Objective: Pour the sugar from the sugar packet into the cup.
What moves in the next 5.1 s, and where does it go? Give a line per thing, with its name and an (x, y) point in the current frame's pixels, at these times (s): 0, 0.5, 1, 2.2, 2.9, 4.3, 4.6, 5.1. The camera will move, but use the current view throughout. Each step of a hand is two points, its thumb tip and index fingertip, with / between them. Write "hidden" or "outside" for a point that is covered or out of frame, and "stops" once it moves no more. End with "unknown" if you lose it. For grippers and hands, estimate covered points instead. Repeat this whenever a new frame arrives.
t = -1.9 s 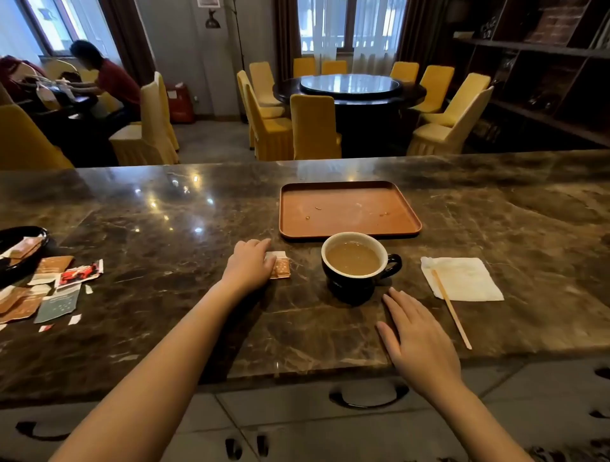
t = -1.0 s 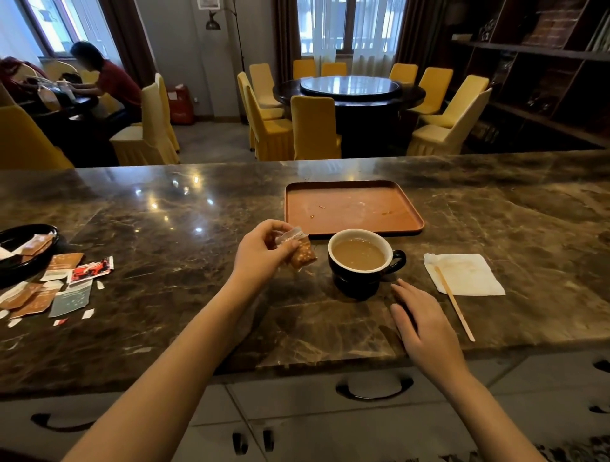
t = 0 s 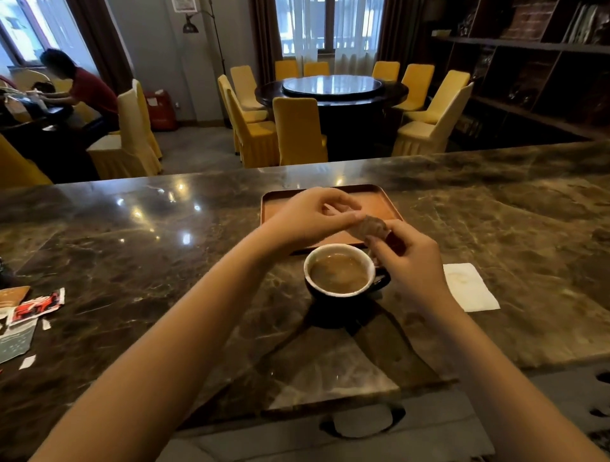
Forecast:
orange and white sugar packet: (368, 228) (353, 227) (343, 228) (343, 228) (349, 229) (355, 229) (362, 233) (348, 251)
left hand: (364, 211)/(364, 207) (350, 235)/(346, 233) (343, 236)/(331, 240) (345, 235)/(332, 241) (354, 238)/(343, 243) (349, 229)/(341, 234) (350, 230)/(336, 238) (349, 233)/(353, 218)
right hand: (366, 234)/(362, 230) (355, 232)/(353, 238) (348, 234)/(345, 234) (349, 234)/(346, 235) (356, 235)/(354, 236) (364, 236)/(358, 235) (381, 227)/(363, 240) (363, 258)/(364, 247)

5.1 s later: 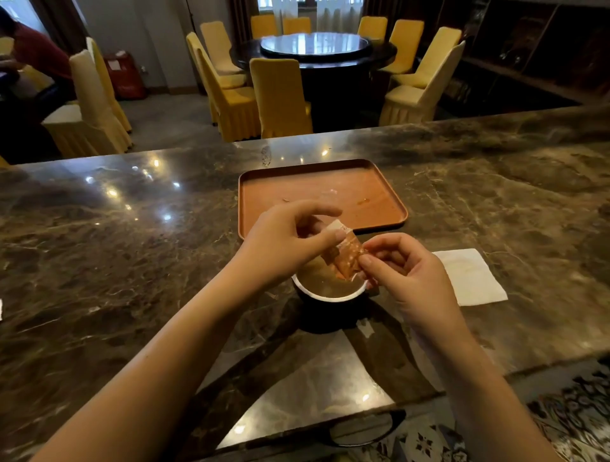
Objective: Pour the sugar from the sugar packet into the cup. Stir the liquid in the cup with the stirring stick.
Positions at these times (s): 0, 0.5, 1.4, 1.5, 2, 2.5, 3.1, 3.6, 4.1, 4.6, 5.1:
orange and white sugar packet: (342, 250) (354, 239) (302, 223) (286, 224) (257, 263) stops
wooden stirring stick: hidden hidden (464, 295) (456, 287) (376, 280) (347, 254) (351, 256) (370, 245) (361, 263) (347, 242) (367, 259)
left hand: (343, 229)/(347, 209) (346, 229)/(345, 230) (288, 206)/(296, 205) (274, 209)/(280, 207) (248, 247)/(252, 247) (257, 262)/(236, 237) stops
right hand: (360, 258)/(361, 244) (398, 266)/(401, 256) (477, 330)/(481, 339) (469, 320)/(469, 326) (390, 274)/(384, 276) (353, 234)/(340, 246) (358, 238)/(345, 249) (374, 223)/(365, 237) (366, 238)/(356, 256) (343, 227)/(341, 235) (367, 229)/(362, 248)

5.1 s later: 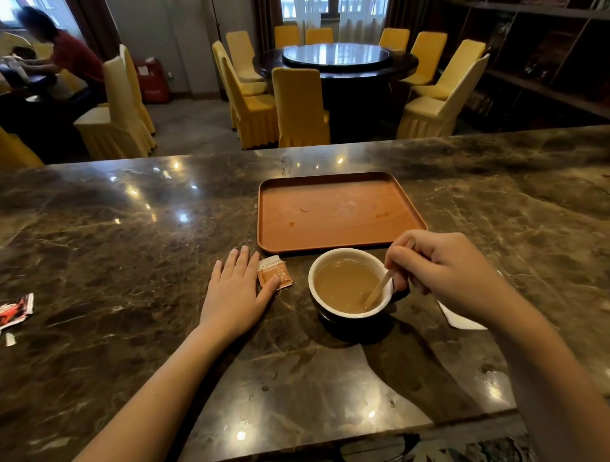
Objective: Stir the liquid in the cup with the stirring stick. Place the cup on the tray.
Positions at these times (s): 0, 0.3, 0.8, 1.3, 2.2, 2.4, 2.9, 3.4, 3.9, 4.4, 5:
wooden stirring stick: (388, 276) (375, 258) (386, 281) (428, 259) (441, 280) (437, 296) (491, 307) (463, 331) (467, 339) stops
right hand: (389, 247)/(384, 266) (371, 236)/(369, 246) (388, 261)/(378, 275) (448, 234)/(429, 247) (475, 279)/(449, 275) (473, 300)/(450, 297) (519, 325)/(503, 309) (479, 366)/(468, 342) (483, 365)/(469, 351) (406, 282)/(402, 257) (384, 270)/(377, 295)

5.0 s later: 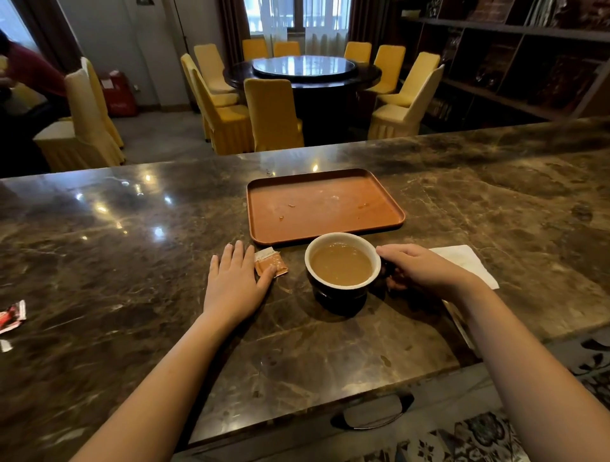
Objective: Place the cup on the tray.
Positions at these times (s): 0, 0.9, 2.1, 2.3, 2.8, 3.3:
black cup with white interior: (343, 270) (335, 221) (319, 188) stops
right hand: (371, 248)/(367, 270) (366, 206)/(373, 227) (342, 174)/(350, 192) (343, 175)/(345, 196) (349, 181)/(340, 185) (368, 178)/(362, 181)

